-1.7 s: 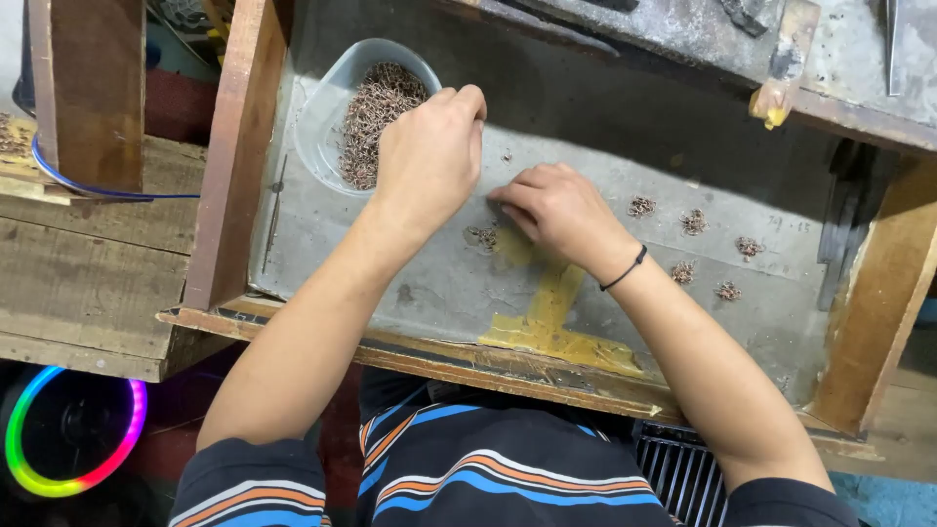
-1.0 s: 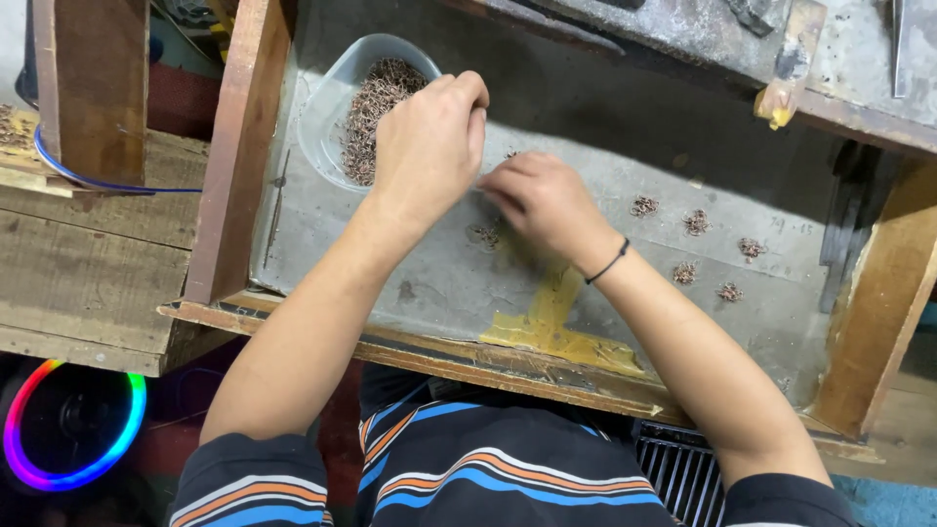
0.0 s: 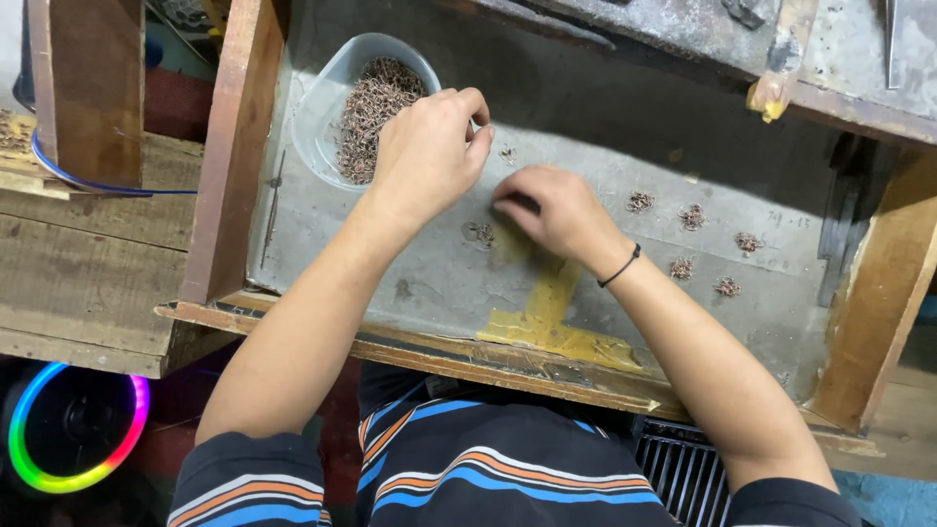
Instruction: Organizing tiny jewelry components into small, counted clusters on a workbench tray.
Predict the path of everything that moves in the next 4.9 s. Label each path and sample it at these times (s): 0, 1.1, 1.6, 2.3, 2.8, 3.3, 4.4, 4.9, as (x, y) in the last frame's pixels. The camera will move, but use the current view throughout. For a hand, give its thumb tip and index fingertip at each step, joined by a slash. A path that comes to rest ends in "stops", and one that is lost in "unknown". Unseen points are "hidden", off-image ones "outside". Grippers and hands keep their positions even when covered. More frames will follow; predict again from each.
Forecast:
left hand: (485, 130)/(478, 129) (470, 150)/(479, 143) (482, 174)/(489, 181) (470, 160)/(477, 171) (474, 159)/(481, 162) (490, 177)/(501, 163) (474, 148)/(479, 126) (478, 151)/(479, 142)
right hand: (497, 206)/(498, 199) (524, 176)/(516, 165) (510, 197)/(512, 193) (496, 208)/(497, 195) (508, 188)/(504, 184) (506, 195)/(503, 182) (499, 230)/(479, 226) (500, 225)/(489, 221)

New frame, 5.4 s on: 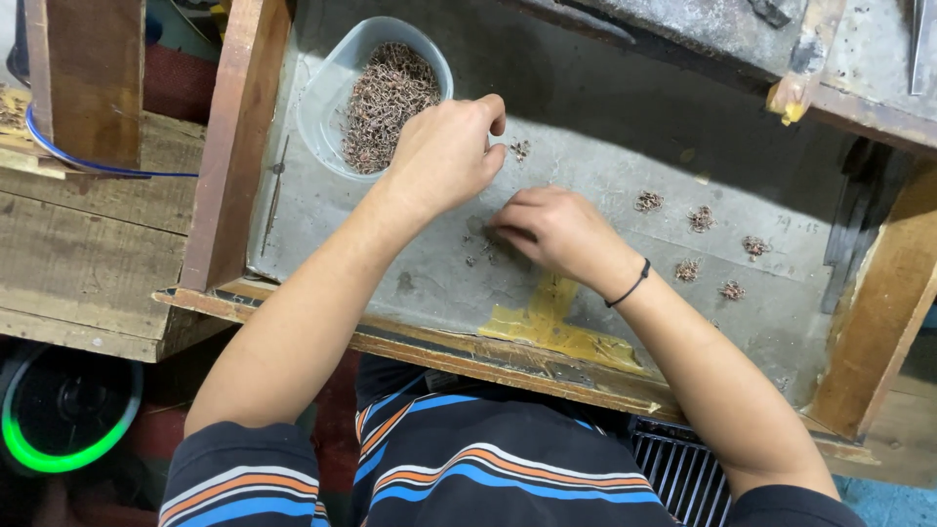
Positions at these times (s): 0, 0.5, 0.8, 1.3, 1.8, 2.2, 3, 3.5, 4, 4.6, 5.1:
right hand: (500, 234)/(493, 225) (521, 171)/(522, 169) (510, 187)/(513, 179) (466, 248)/(461, 243) (493, 272)/(503, 249) (515, 224)/(509, 217) (493, 243)/(490, 242) (511, 236)/(507, 233) (517, 184)/(514, 178) (491, 261)/(480, 259) (503, 221)/(489, 208)

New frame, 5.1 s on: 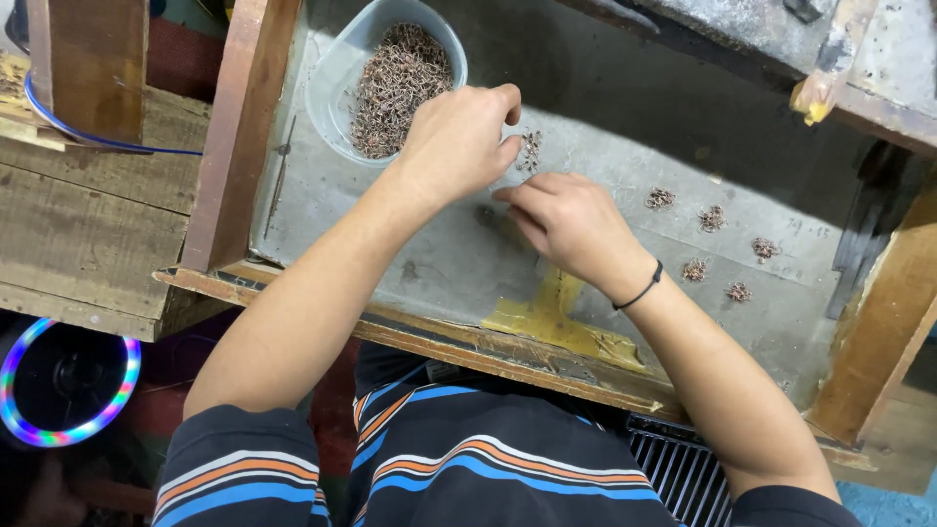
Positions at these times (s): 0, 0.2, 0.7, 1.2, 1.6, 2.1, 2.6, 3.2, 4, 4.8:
left hand: (513, 137)/(506, 123) (511, 136)/(504, 122) (512, 136)/(505, 122) (478, 64)/(489, 68) (394, 94)/(416, 91) (379, 93)/(400, 77) (367, 72)/(391, 81) (493, 163)/(513, 152) (398, 24)/(393, 12) (357, 21)/(358, 19)
right hand: (513, 212)/(500, 199) (509, 218)/(498, 204) (501, 217)/(497, 209) (560, 158)/(550, 150) (570, 164)/(559, 163) (580, 161)/(569, 160) (582, 160)/(573, 160) (556, 179)/(553, 171) (544, 158)/(539, 146) (401, 128)/(400, 86)

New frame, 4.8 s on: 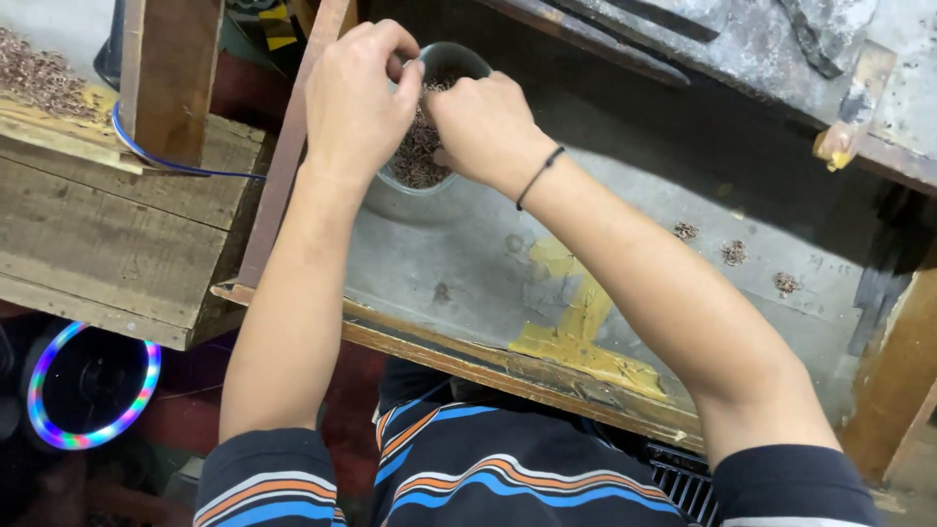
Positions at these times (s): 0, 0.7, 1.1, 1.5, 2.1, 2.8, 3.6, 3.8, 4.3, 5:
small cluster of tiny copper jewelry components: (557, 182) (557, 182) (557, 182) (557, 182) (557, 182) (557, 182) (562, 183) (572, 187) (600, 197) (635, 211)
left hand: (412, 64)/(414, 63) (417, 82)/(426, 76) (417, 135)/(434, 144) (414, 108)/(432, 116) (543, 171)/(568, 141) (527, 133)/(531, 109) (530, 137)/(530, 121) (530, 136)/(529, 121) (528, 142)/(532, 131) (526, 147)/(531, 133)
right hand: (439, 158)/(441, 119) (462, 107)/(444, 111) (557, 116)/(537, 118) (647, 214)/(637, 214) (608, 222)/(610, 207) (591, 191)/(587, 186) (553, 185)/(551, 182) (605, 170)/(599, 160) (557, 192)/(555, 185) (653, 206)/(640, 193)

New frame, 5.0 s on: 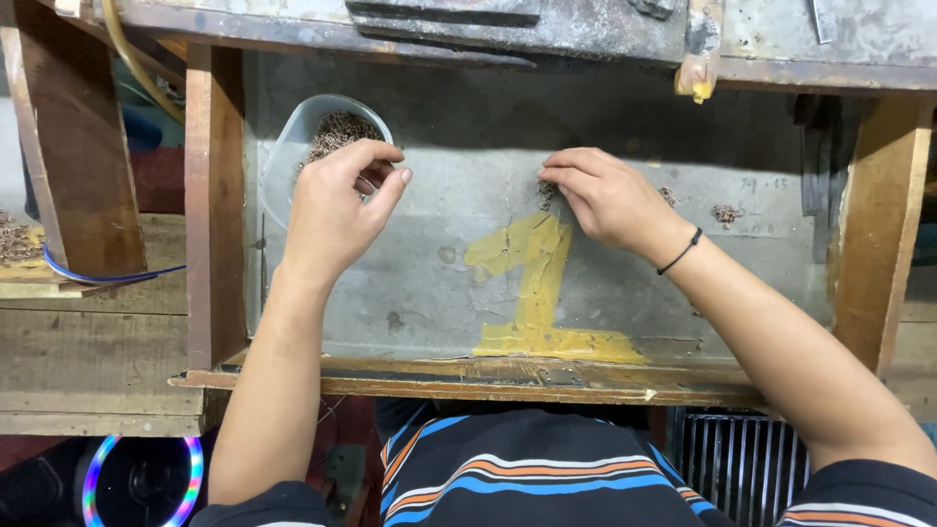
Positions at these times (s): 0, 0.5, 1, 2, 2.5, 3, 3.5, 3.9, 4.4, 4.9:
left hand: (405, 172)/(405, 159) (406, 174)/(404, 161) (408, 177)/(404, 160) (540, 213)/(557, 183) (554, 202)/(561, 184) (476, 250)/(480, 238) outside outside outside outside
right hand: (560, 184)/(547, 175) (536, 202)/(535, 177) (537, 204)/(535, 177) (787, 137)/(776, 133) (877, 129)/(868, 120) (776, 165)/(774, 150) (678, 224)/(669, 203) (636, 255)/(627, 240) (691, 208)/(685, 198) (735, 190)/(724, 181)

